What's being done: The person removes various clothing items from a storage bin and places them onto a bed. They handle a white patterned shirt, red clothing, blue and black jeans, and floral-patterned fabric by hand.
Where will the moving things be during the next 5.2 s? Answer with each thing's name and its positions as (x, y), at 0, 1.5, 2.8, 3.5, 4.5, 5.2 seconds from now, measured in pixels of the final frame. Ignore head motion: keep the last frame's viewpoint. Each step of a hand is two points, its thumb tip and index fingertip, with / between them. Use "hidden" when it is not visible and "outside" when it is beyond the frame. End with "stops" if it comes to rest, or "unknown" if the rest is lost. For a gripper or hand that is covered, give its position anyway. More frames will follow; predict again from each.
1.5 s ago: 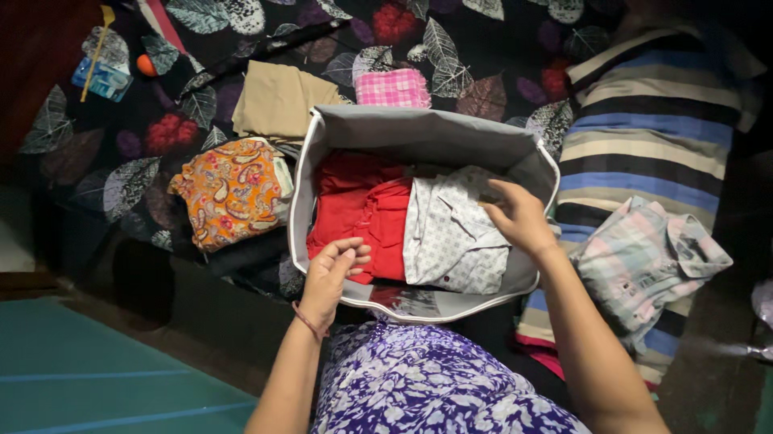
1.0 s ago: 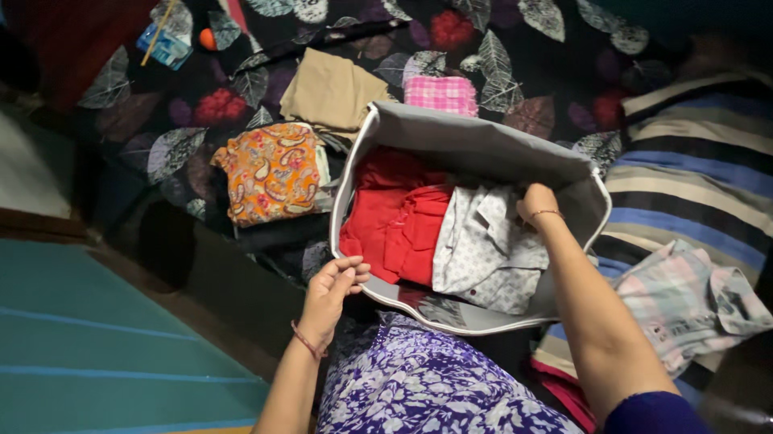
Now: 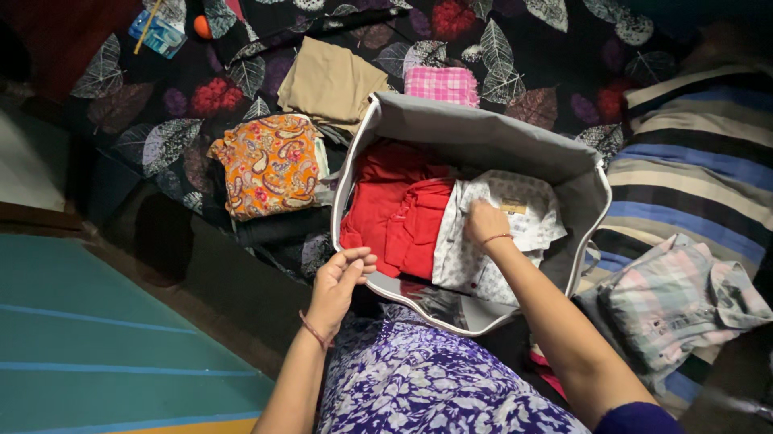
white patterned shirt: (495, 236) (464, 250) (374, 269) (280, 184) (327, 78) (327, 78)
left hand: (359, 262)/(368, 252) (405, 259)/(419, 249) (287, 232)/(338, 225) (233, 193)/(238, 181) (264, 129)/(244, 127) (286, 163)/(289, 157)
right hand: (466, 218)/(476, 211) (477, 255)/(458, 226) (438, 260)/(427, 247) (331, 171)/(330, 165) (381, 112)/(392, 92) (445, 245)/(447, 233)

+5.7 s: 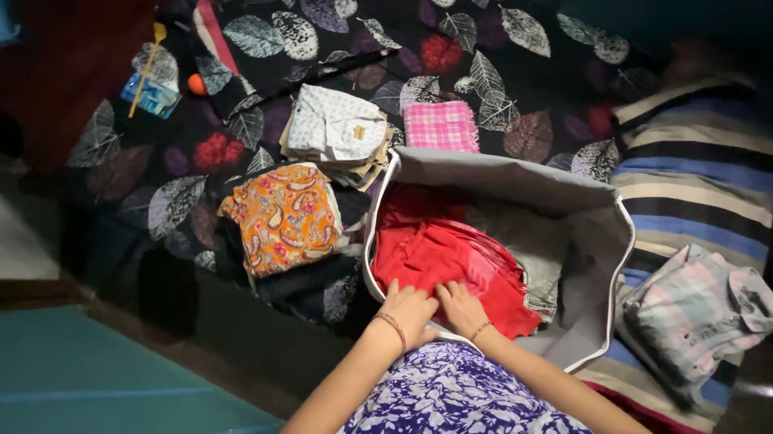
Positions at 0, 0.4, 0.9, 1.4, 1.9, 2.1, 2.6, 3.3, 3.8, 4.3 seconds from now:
red garment with pink pattern: (453, 271) (461, 271) (465, 269) (468, 274) (467, 265) (471, 265) (434, 278) (367, 327) (346, 330) (279, 236)
left hand: (440, 328)/(433, 306) (422, 326)/(420, 330) (420, 334)/(420, 337) (430, 341)/(424, 332) (434, 345)/(424, 334) (434, 344)/(423, 333) (414, 280)/(431, 261) (313, 287)/(342, 267) (279, 334)/(306, 312) (246, 247)/(245, 231)
right hand: (437, 315)/(436, 291) (427, 313)/(438, 265) (450, 286)/(442, 261) (452, 271)/(450, 257) (455, 281)/(445, 259) (479, 261)/(464, 243) (462, 338)/(425, 310) (419, 337)/(396, 289) (367, 318)/(364, 280) (316, 236)/(316, 197)

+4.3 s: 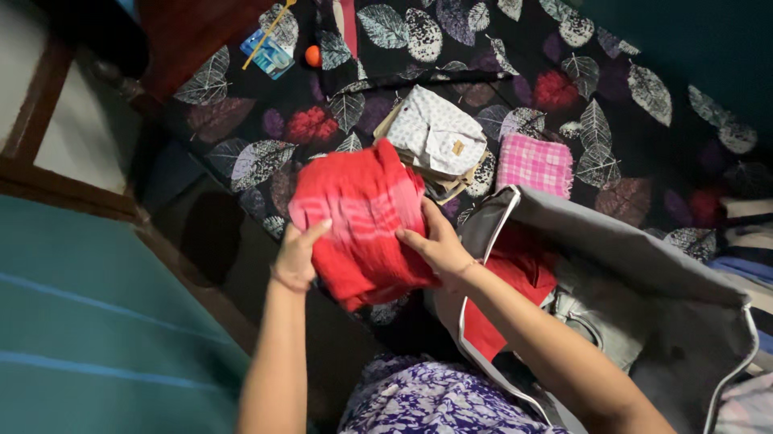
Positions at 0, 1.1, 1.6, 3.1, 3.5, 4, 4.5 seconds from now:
red garment with pink pattern: (360, 223) (360, 197) stops
plain red garment: (513, 275) (513, 275) (509, 270) (553, 392) (466, 341) (406, 265) (412, 182)
left hand: (325, 224)/(327, 207) (451, 305)/(440, 274) (459, 323)/(443, 284) (457, 330)/(488, 309) (376, 295)/(397, 280) (337, 239)/(344, 216) (356, 182)/(353, 148)
right hand: (398, 235)/(407, 196) (464, 333)/(448, 311) (477, 297)/(468, 286) (597, 316)/(553, 292) (539, 317)/(510, 293) (461, 271)/(466, 241) (464, 196)/(474, 173)

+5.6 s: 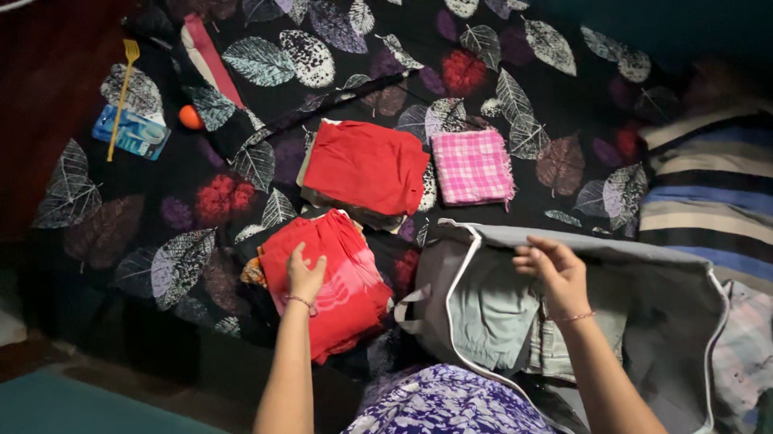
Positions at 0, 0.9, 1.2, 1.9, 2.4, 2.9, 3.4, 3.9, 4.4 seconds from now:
pale blue garment with black stripes: (493, 316) (467, 304) (457, 310) (559, 375) (712, 336) outside outside (732, 327) (763, 339)
left hand: (324, 256)/(301, 240) (366, 273)/(352, 248) (462, 330)/(479, 298) (572, 374)/(568, 375) (622, 392)/(636, 343) (567, 383)/(567, 342) (555, 383)/(553, 346) (539, 382)/(536, 349) (544, 387)/(540, 354)
right hand: (534, 252)/(528, 239) (497, 281)/(492, 276) (490, 328)/(481, 312) (566, 393)/(548, 355) outside/(764, 336) outside outside (666, 365)/(687, 331) (709, 334)/(725, 314)

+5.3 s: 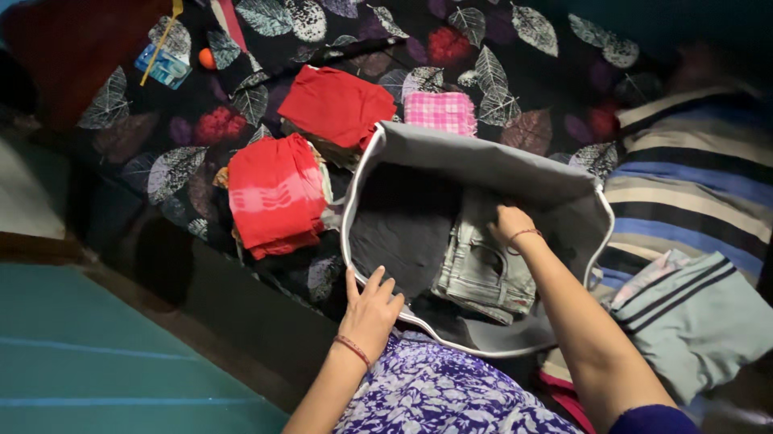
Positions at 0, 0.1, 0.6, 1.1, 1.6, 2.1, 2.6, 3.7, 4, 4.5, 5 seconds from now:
grey-green jeans: (489, 259) (490, 261) (497, 270) (496, 274) (481, 294) (628, 245) (760, 298) (680, 316) stops
dark grey folded garment: (402, 229) (402, 229) (402, 229) (402, 229) (402, 229) (402, 229) (402, 229) (402, 229) (402, 229) (402, 229) (386, 236)
left hand: (391, 308)/(396, 299) (390, 307)/(392, 303) (394, 312)/(389, 316) (394, 312)/(392, 311) (396, 309)/(399, 311) (403, 314)/(406, 310) (408, 316)/(411, 318) (406, 319)/(410, 319) (391, 315)/(394, 312) (361, 314)/(362, 314) (344, 309)/(343, 309)
right hand: (489, 226)/(498, 214) (489, 228)/(499, 216) (493, 238)/(494, 196) (494, 245)/(497, 216) (469, 301)/(467, 267) (693, 297)/(705, 259) (753, 357)/(747, 336) (613, 287)/(613, 277) (536, 247)/(535, 234) (404, 288)/(386, 260) (402, 265)/(390, 248)

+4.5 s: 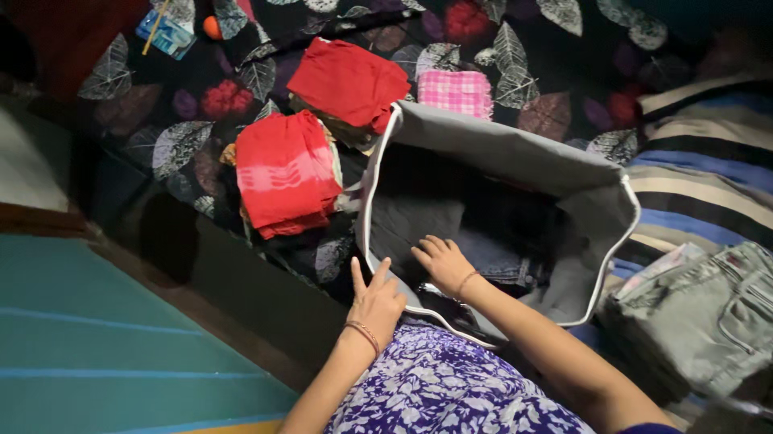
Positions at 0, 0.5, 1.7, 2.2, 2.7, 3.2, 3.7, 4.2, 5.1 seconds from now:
dark grey folded garment: (414, 215) (416, 223) (471, 320) (459, 312) (440, 312) (404, 294) (286, 243) (280, 192) (282, 171)
left hand: (395, 302)/(395, 302) (378, 297)/(377, 296) (395, 277)/(418, 272) (414, 272)/(445, 260) (339, 277)/(372, 254) (335, 305)/(337, 277) (238, 233)/(232, 223) (241, 157)/(241, 146) (328, 240)/(325, 214)
right hand: (431, 277)/(415, 248) (427, 254)/(415, 237) (407, 394)/(375, 323) (544, 287)/(512, 254) (529, 290)/(520, 256) (468, 292)/(464, 256) (334, 277)/(346, 279) (314, 242)/(326, 250) (469, 228)/(470, 219)

